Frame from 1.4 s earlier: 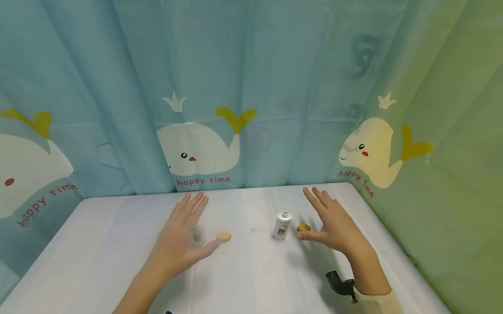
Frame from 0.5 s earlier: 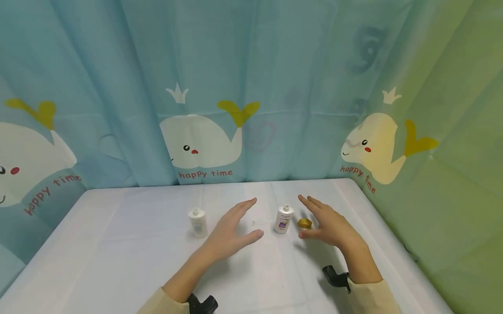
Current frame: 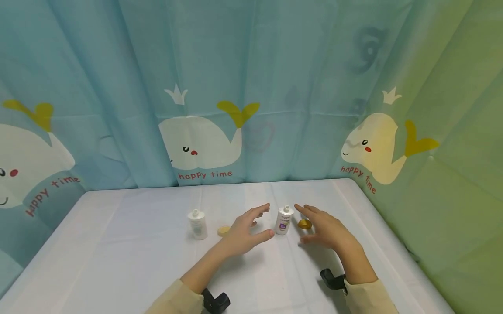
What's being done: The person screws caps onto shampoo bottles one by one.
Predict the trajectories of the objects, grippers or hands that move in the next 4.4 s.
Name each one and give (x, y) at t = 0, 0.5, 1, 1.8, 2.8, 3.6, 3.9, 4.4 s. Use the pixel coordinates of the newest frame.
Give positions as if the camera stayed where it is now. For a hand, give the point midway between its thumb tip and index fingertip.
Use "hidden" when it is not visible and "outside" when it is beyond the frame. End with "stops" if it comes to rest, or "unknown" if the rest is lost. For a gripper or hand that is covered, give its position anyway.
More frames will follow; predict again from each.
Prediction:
white shampoo bottle with purple label: (283, 222) (283, 222) (284, 221) (284, 224) (259, 226) (266, 231) stops
gold bottle cap: (305, 224) (305, 224) (305, 224) (303, 229) (288, 214) (277, 216) stops
left hand: (272, 218) (278, 218) (283, 218) (287, 221) (262, 223) (270, 231) stops
right hand: (298, 224) (300, 228) (300, 233) (301, 233) (287, 217) (279, 220) (277, 222) (276, 224)

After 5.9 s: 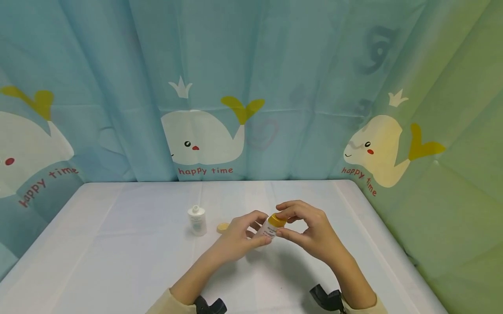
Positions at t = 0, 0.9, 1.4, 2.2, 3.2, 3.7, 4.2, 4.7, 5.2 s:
white shampoo bottle with purple label: (266, 232) (267, 233) (266, 230) (271, 232) (272, 218) (282, 220) stops
gold bottle cap: (277, 221) (279, 224) (276, 219) (286, 223) (277, 204) (284, 207) stops
left hand: (272, 231) (274, 233) (270, 232) (276, 235) (276, 213) (283, 212) (279, 210) (248, 200) (205, 196)
right hand: (278, 228) (275, 228) (278, 224) (278, 224) (278, 218) (285, 215) (292, 208) (277, 209) (238, 216)

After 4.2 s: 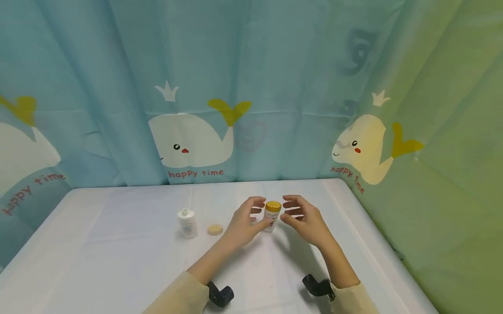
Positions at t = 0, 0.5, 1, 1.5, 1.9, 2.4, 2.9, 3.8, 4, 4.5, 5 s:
white shampoo bottle with pale label: (188, 224) (188, 224) (188, 224) (188, 224) (188, 224) (187, 224) (187, 225) (206, 218) (214, 216) (225, 231) (223, 232)
pale gold bottle cap: (215, 229) (215, 229) (215, 229) (215, 229) (215, 229) (213, 231) (216, 233) (239, 211) (246, 208) (239, 214) (233, 218)
left hand: (268, 210) (236, 201) (193, 198) (176, 205) (179, 213) (184, 222) (186, 224) (207, 217) (217, 216) (227, 232) (226, 233)
right hand: (281, 207) (265, 209) (227, 217) (210, 226) (207, 231) (206, 237) (209, 235) (236, 212) (243, 209) (239, 218) (234, 223)

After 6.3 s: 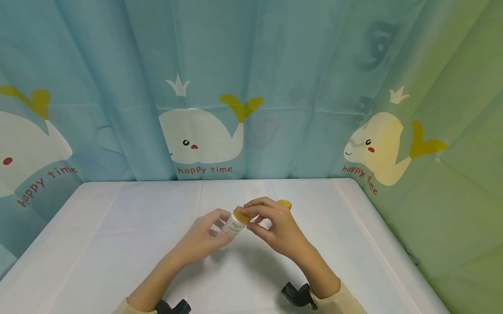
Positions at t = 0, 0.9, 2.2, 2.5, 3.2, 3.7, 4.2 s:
white shampoo bottle with pale label: (231, 229) (231, 230) (231, 232) (232, 236) (236, 246) (241, 235) (236, 229)
pale gold bottle cap: (242, 215) (241, 215) (242, 217) (244, 216) (250, 228) (256, 221) (250, 215)
left hand: (234, 228) (235, 228) (235, 229) (237, 232) (242, 244) (244, 236) (240, 230)
right hand: (244, 220) (243, 222) (243, 221) (245, 222) (246, 234) (248, 223) (245, 216)

